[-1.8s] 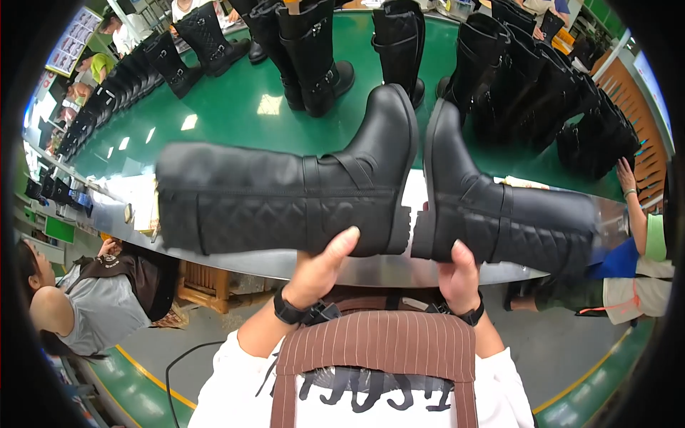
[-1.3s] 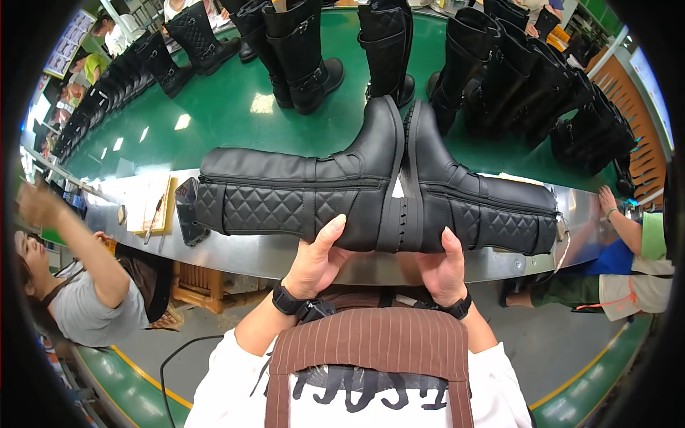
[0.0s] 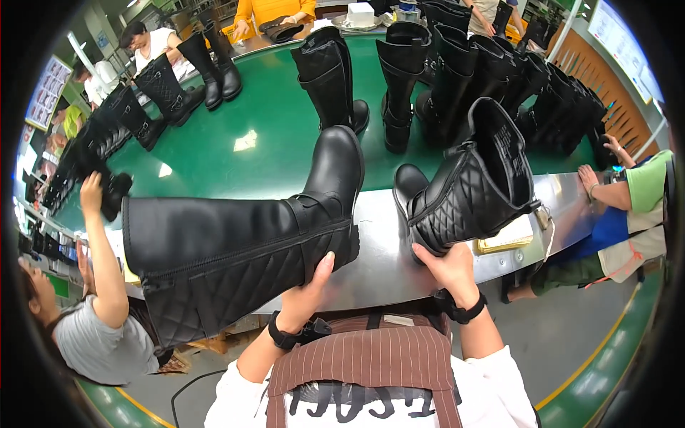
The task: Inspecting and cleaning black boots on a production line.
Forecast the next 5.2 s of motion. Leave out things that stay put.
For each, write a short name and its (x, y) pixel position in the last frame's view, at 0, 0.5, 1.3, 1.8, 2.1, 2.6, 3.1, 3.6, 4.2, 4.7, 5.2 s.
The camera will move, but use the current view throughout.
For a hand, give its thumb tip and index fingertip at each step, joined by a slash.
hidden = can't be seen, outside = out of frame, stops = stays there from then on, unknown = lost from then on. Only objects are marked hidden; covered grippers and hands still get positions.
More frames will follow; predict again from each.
black quilted tall boot: (262, 246) (251, 287) (250, 275) (265, 256) (253, 251) (265, 235) (273, 237) (272, 235) (243, 273) (246, 285) (246, 275)
olive cleaning block: (543, 217) (543, 217) (543, 217) (543, 217) (543, 217) (543, 217) (545, 216) (548, 215) (367, 230) (353, 237) (361, 249)
left hand: (331, 259)/(326, 243) (324, 301)/(314, 277) (319, 296)/(313, 276) (326, 283)/(322, 269) (306, 274)/(302, 259) (307, 267)/(302, 249) (315, 261)/(308, 242) (327, 261)/(317, 245) (304, 293)/(296, 277) (306, 298)/(301, 283) (303, 292)/(297, 279)
right hand: (418, 244)/(433, 232) (347, 191)/(352, 182) (373, 258)/(370, 212) (432, 295)/(433, 287) (421, 305)/(421, 300) (417, 306)/(423, 305) (542, 219)/(543, 217) (558, 206)/(553, 208) (357, 223)/(372, 224) (346, 231)/(347, 217) (357, 249)/(368, 243)

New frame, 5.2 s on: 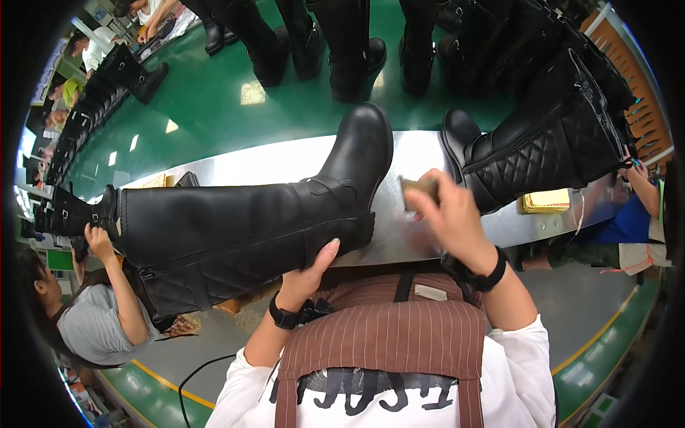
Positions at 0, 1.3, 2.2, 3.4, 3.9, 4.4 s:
black quilted tall boot: (268, 225) (270, 229) (279, 250) (265, 207) (286, 174) (267, 239)
olive cleaning block: (418, 194) (401, 191) (415, 171) (543, 197) (534, 196) (534, 196)
left hand: (336, 245)/(329, 228) (339, 243)/(335, 228) (350, 251)/(346, 242) (341, 217)/(334, 202) (339, 204)/(336, 184) (346, 217)/(339, 204)
right hand: (409, 195)/(419, 188) (384, 184)/(403, 185) (402, 164)/(414, 164) (553, 182)/(562, 174) (480, 197)/(485, 175) (481, 193)/(480, 184)

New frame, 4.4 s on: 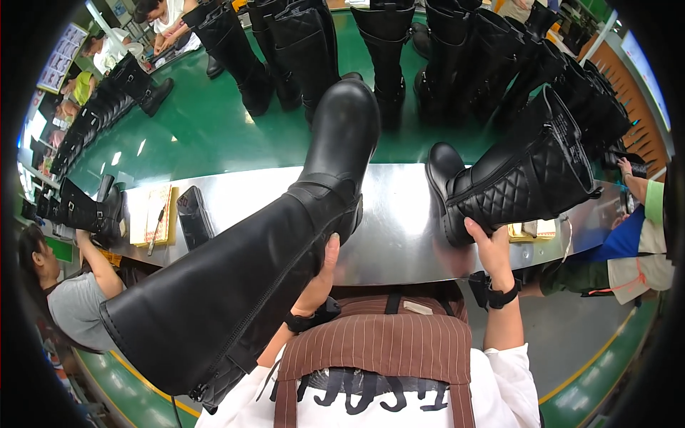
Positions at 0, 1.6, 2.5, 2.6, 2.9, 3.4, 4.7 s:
black quilted tall boot: (262, 257) (243, 209) (219, 259) (220, 261) (210, 261) (417, 176) outside
black quilted tall boot: (512, 173) (460, 165) (460, 165) (460, 165) (460, 165) (460, 165) (343, 6)
round red sticker: hidden hidden (302, 211) (307, 211) (309, 193) hidden hidden
left hand: (334, 243)/(329, 230) (303, 227)/(295, 213) (284, 280)/(271, 249) (283, 282)/(270, 250) (281, 274)/(272, 248) (404, 254)/(370, 198) (257, 175)/(262, 176)
right hand: (465, 224)/(466, 215) (544, 205)/(546, 207) (336, 227)/(312, 214) (335, 227)/(310, 214) (336, 263)/(326, 245) (419, 274)/(471, 155) outside

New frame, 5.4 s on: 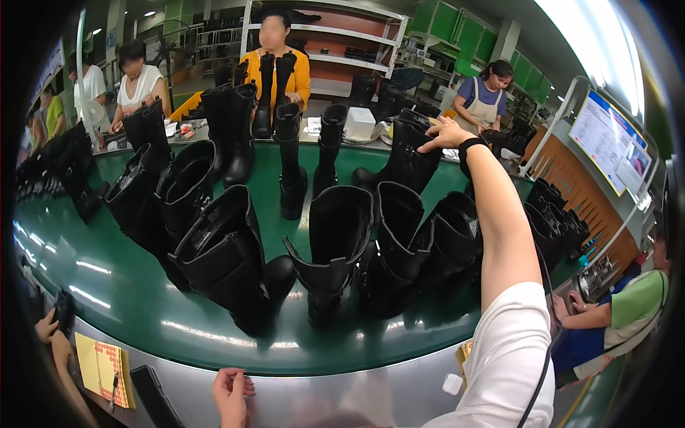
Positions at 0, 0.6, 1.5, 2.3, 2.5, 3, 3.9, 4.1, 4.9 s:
black quilted tall boot: (402, 156) (401, 153) (563, 257) (308, 387) (303, 406) outside outside outside outside
black quilted tall boot: (426, 144) (427, 153) (573, 336) outside (478, 391) (532, 423) stops
left hand: (239, 371)/(242, 372) (248, 371)/(250, 372) (257, 379)/(261, 372) outside/(345, 414) outside unknown
right hand: (421, 158)/(425, 139) (417, 138)/(430, 134) unknown

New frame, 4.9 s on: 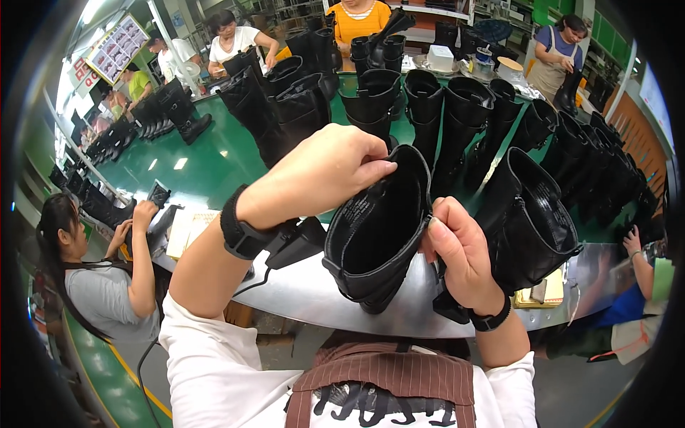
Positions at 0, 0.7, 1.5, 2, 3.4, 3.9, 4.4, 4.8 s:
black quilted tall boot: (378, 230) (397, 232) (389, 232) (387, 227) (375, 231) (369, 250) (387, 251) (377, 250)
black quilted tall boot: (521, 227) (521, 227) (521, 227) (521, 227) (519, 246) (520, 255) stops
left hand: (383, 169)/(369, 164) (386, 168)/(371, 164) (377, 180)/(383, 161) (374, 179)/(380, 163) (409, 317)/(383, 268) (399, 295)/(406, 273) (406, 293)/(414, 268) (402, 293)/(413, 275)
right hand: (433, 223)/(433, 241) (461, 229)/(454, 248) (456, 239)/(449, 259) (438, 228)/(431, 242) (456, 308)/(475, 275) (497, 296)/(485, 282) (499, 297)/(481, 287) (496, 300)/(478, 287)

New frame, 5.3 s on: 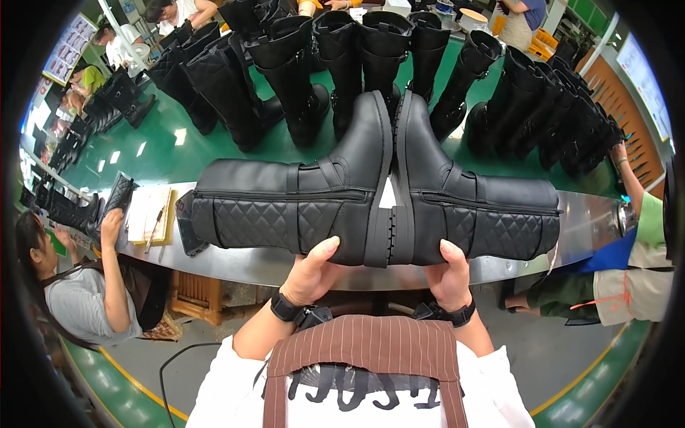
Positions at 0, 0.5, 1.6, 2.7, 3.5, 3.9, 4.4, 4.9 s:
black quilted tall boot: (305, 198) (288, 206) (273, 212) (279, 220) (270, 218) (273, 218) (272, 221) (273, 224)
black quilted tall boot: (469, 201) (450, 210) (415, 209) stops
round red sticker: hidden hidden (519, 198) (355, 198) (350, 201) (350, 201) (350, 201) hidden
round red sticker: hidden hidden hidden hidden (513, 192) (515, 193) (504, 151) (326, 199)
left hand: (333, 242)/(352, 220) (319, 244)/(344, 228) (294, 239)/(310, 230) (312, 242)/(321, 230) (293, 241)/(307, 232) (293, 242)/(307, 232) (304, 242)/(314, 229) (311, 242)/(320, 231)
right hand: (447, 246)/(424, 233) (425, 240)/(405, 230) (523, 201)/(525, 202) (370, 200)/(365, 198) (519, 198)/(521, 196) (520, 197)/(521, 195) (509, 162)/(506, 157) (334, 200)/(335, 201)

